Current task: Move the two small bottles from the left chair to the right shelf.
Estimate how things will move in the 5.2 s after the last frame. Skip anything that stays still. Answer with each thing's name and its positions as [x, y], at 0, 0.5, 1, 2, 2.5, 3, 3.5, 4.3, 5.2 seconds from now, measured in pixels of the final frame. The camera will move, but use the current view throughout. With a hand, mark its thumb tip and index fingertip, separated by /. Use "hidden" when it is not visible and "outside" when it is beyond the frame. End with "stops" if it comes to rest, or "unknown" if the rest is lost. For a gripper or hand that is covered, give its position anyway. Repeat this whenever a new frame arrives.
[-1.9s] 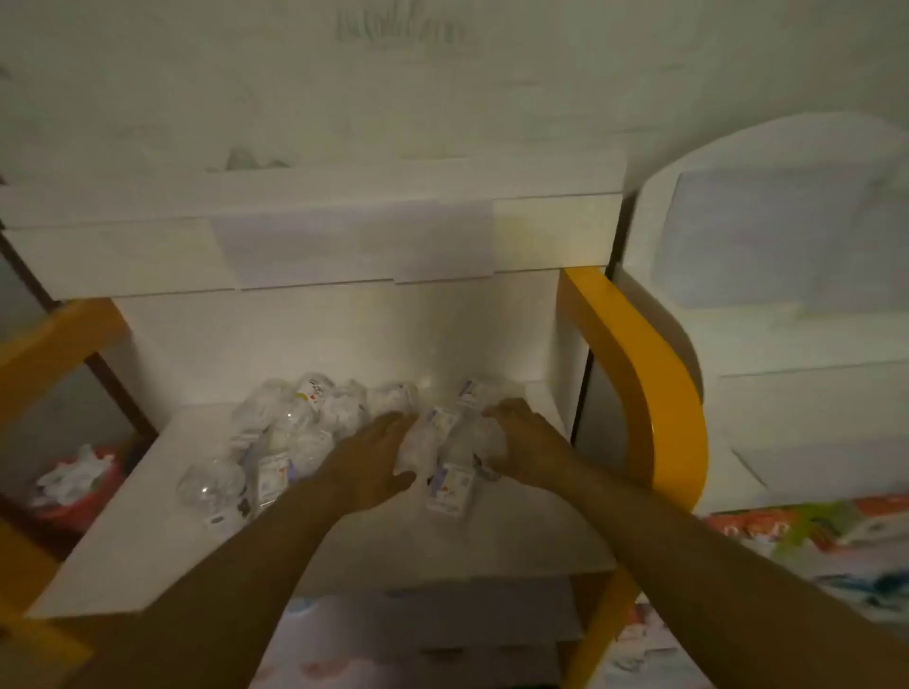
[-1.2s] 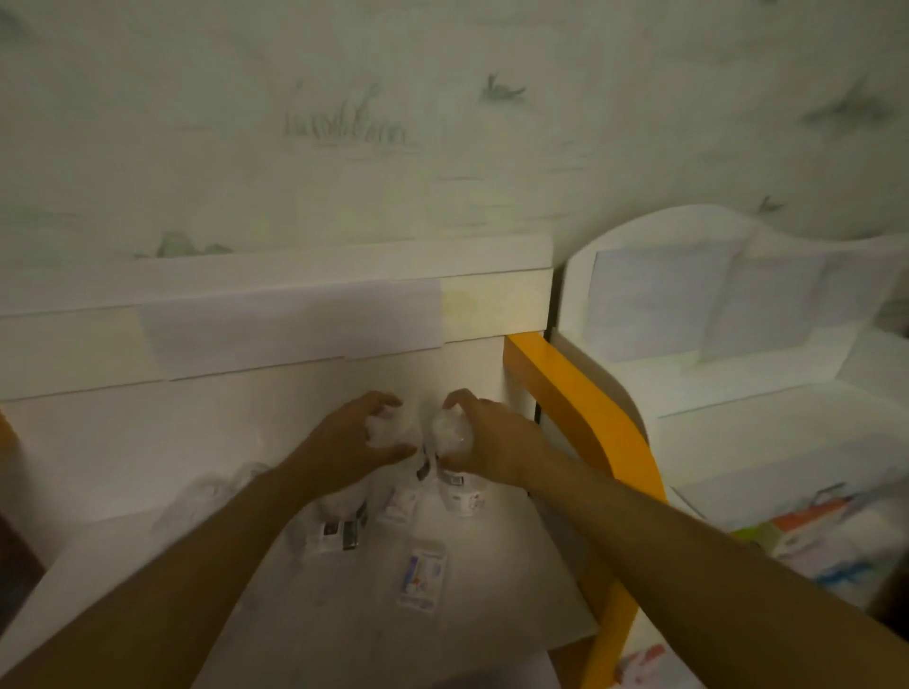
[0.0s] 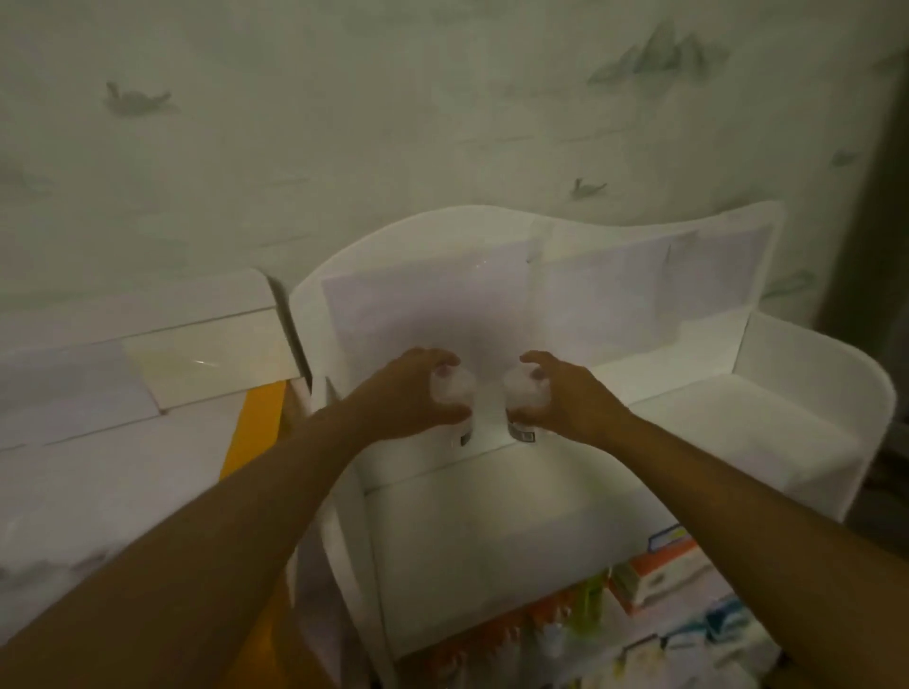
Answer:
small clear bottle with dark label: [453, 399] [494, 446] [553, 438] [706, 405] [703, 393] [714, 380] stops
small clear bottle with dark label: [524, 402] [605, 437] [630, 420] [763, 410] [753, 402] [758, 394] hidden hidden hidden
small clear bottle with dark label: [34, 614] [34, 614] [34, 614] [34, 614] [34, 614] [34, 614] [34, 614] [34, 614] [65, 600]
left hand: [470, 410]/[457, 356] [506, 459]/[504, 413] [563, 447]/[560, 407] [721, 410]/[700, 375] [699, 389]/[700, 369] [686, 386]/[688, 353] [503, 363]/[511, 339] [63, 529]/[92, 484] [44, 628]/[61, 556]
right hand: [505, 419]/[521, 357] [586, 450]/[596, 400] [627, 430]/[622, 380] [758, 406]/[768, 371] [758, 402]/[763, 366] [767, 398]/[764, 362] [642, 343]/[627, 322] [230, 429]/[227, 396] [188, 597]/[179, 536]

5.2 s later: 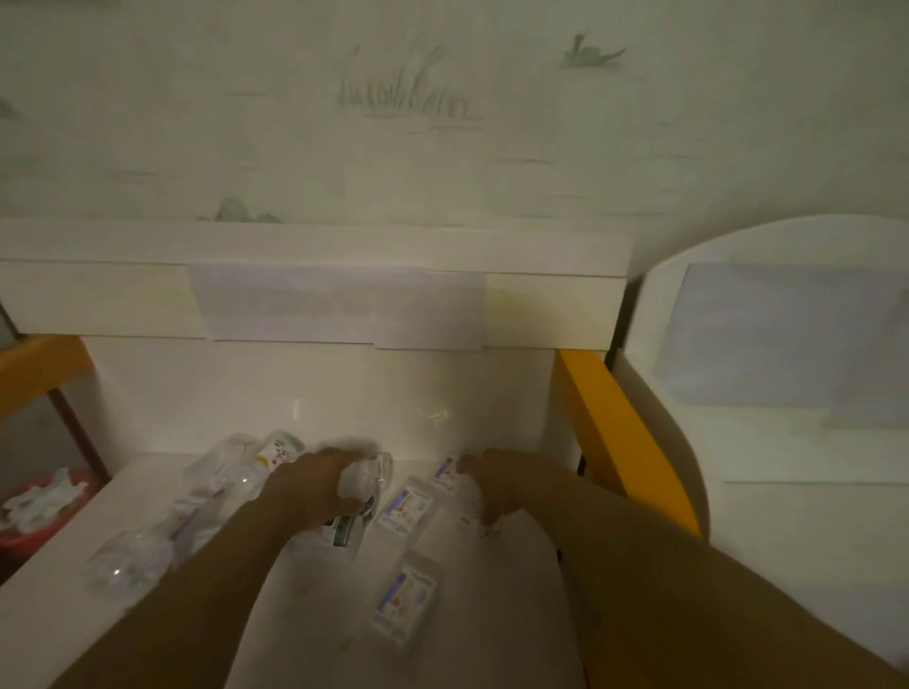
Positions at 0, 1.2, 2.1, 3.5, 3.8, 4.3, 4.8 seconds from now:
small clear bottle with dark label: [362, 484] [678, 304] outside outside outside outside outside
round clear plastic jar: [472, 500] [720, 318] outside [879, 495] stops
left hand: [366, 504]/[371, 446] [653, 309]/[675, 249] outside outside outside outside outside
right hand: [483, 522]/[462, 463] [705, 347]/[698, 260] outside outside outside outside outside

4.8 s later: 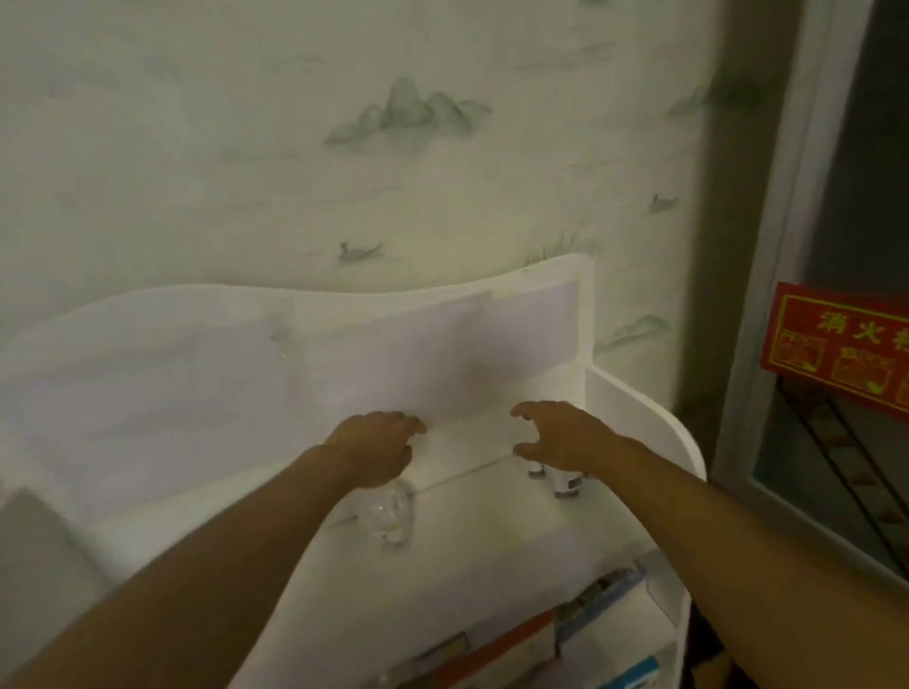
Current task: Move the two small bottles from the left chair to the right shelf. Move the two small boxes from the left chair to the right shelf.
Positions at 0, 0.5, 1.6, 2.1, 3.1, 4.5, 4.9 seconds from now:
small clear bottle with dark label: hidden hidden outside outside outside [102, 647] [197, 591]
flat clear box with blue label: hidden hidden outside outside outside [220, 577] [223, 580]
left hand: [411, 443]/[427, 421] outside/[26, 484] outside outside outside [143, 663]/[165, 594] [232, 618]/[245, 561]
right hand: [513, 447]/[512, 408] [149, 477]/[165, 429] outside outside outside [207, 616]/[213, 576] [262, 512]/[263, 474]

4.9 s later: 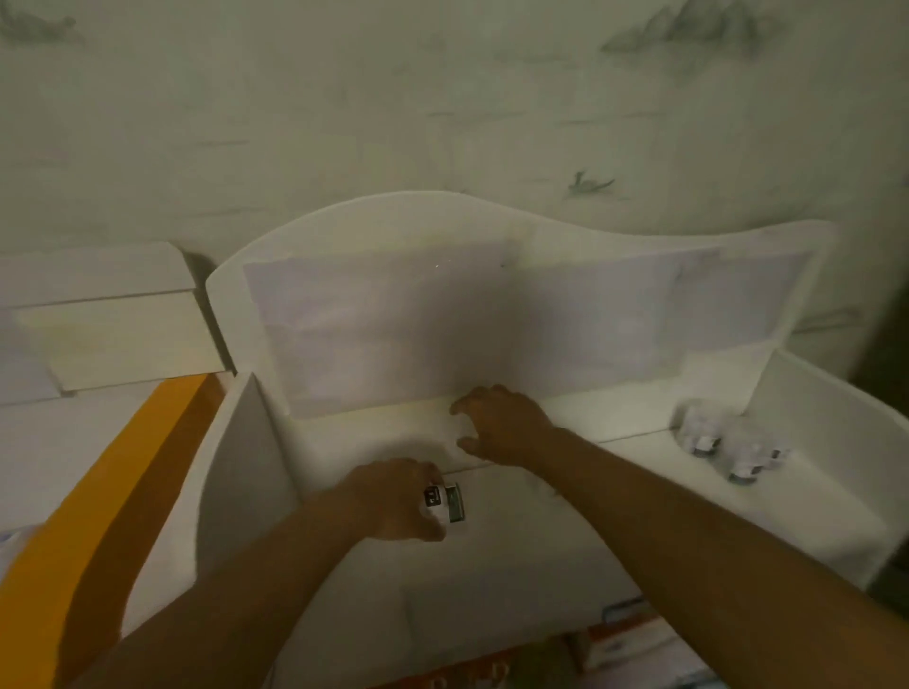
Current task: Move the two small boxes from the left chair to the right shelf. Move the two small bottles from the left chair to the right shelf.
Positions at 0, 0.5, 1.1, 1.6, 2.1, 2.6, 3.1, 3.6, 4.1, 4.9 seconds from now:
small clear bottle with dark label: [442, 501] [658, 519] [680, 461] [709, 438] stops
left hand: [449, 532]/[443, 482] [663, 553]/[660, 502] [691, 478]/[677, 441] [712, 456]/[705, 413] [596, 385]/[598, 358] [285, 406]/[297, 379] outside outside outside outside
right hand: [459, 439]/[451, 401] [686, 445]/[681, 406] [833, 479]/[812, 442] [876, 490]/[854, 454] [734, 405]/[713, 365] [472, 383]/[462, 340] [77, 489]/[96, 428] outside/[9, 437] outside outside

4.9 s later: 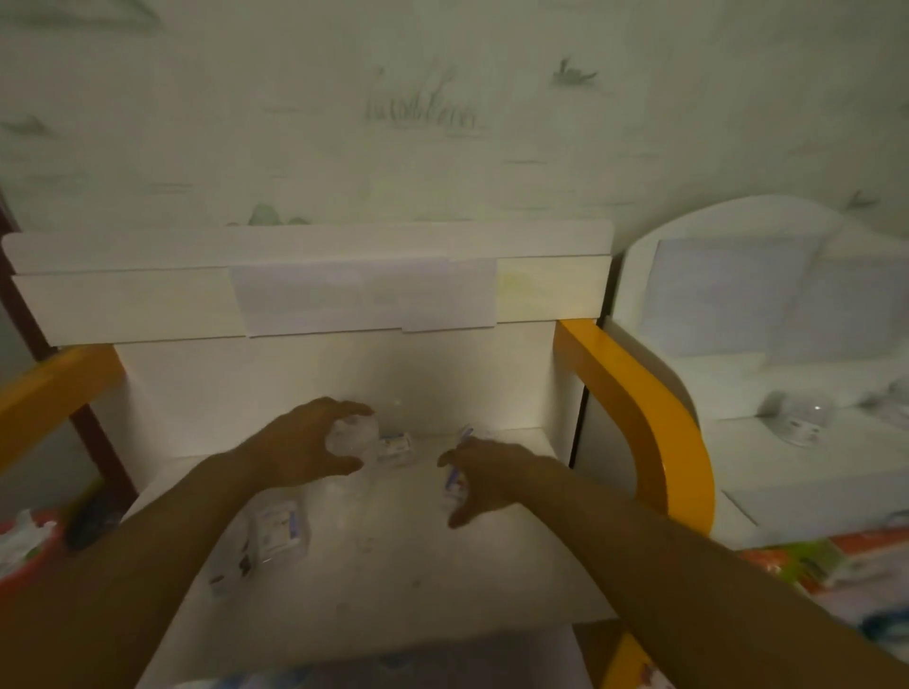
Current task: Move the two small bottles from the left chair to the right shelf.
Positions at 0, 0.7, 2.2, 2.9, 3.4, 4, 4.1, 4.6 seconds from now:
small clear bottle with dark label: [352, 439] [622, 291] [832, 410] outside outside stops
flat clear box with blue label: [456, 483] [689, 330] outside outside outside outside outside [764, 456]
left hand: [366, 464]/[376, 408] [632, 301]/[618, 235] [832, 435]/[821, 402] outside outside [810, 389]/[784, 370] [773, 399]/[747, 379] [745, 421]/[729, 400]
right hand: [448, 523]/[439, 455] [685, 359]/[677, 303] outside/[894, 423] outside outside outside outside/[872, 372] [760, 486]/[715, 440]

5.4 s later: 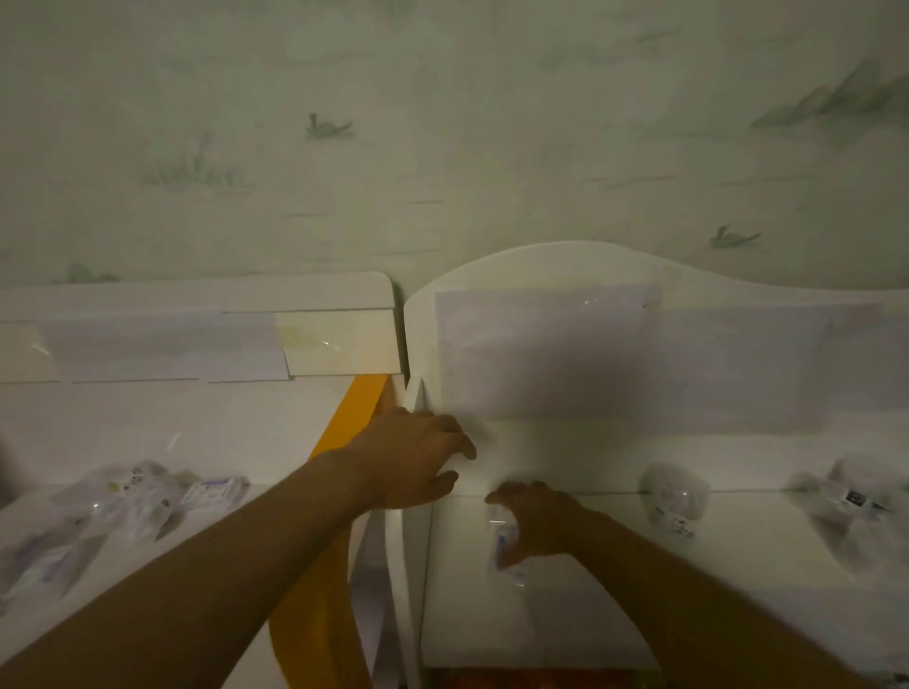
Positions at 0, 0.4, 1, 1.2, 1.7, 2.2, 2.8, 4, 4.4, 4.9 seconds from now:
round clear plastic jar: [149, 509] [149, 509] [149, 509] [149, 509] [138, 494] [145, 494] [129, 467] [550, 523] [552, 482] [520, 456]
flat clear box with blue label: hidden [296, 492] [296, 492] [296, 492] [296, 492] [289, 496] [266, 468] [741, 610] [686, 597] [555, 544]
left hand: [464, 469]/[479, 443] [290, 412]/[310, 389] [46, 530]/[73, 504] [61, 548]/[86, 517] [147, 498]/[157, 470] [153, 516]/[159, 468] [130, 477]/[174, 436] [563, 573]/[585, 453] [556, 518]/[584, 444] [512, 486]/[546, 420]
right hand: [494, 564]/[486, 491] [444, 413]/[442, 370] [253, 420]/[254, 384] [213, 436]/[220, 402] [231, 495]/[258, 462] [248, 536]/[279, 490] [226, 496]/[255, 450] [704, 675]/[719, 574] [664, 645]/[673, 565] [534, 566]/[550, 520]

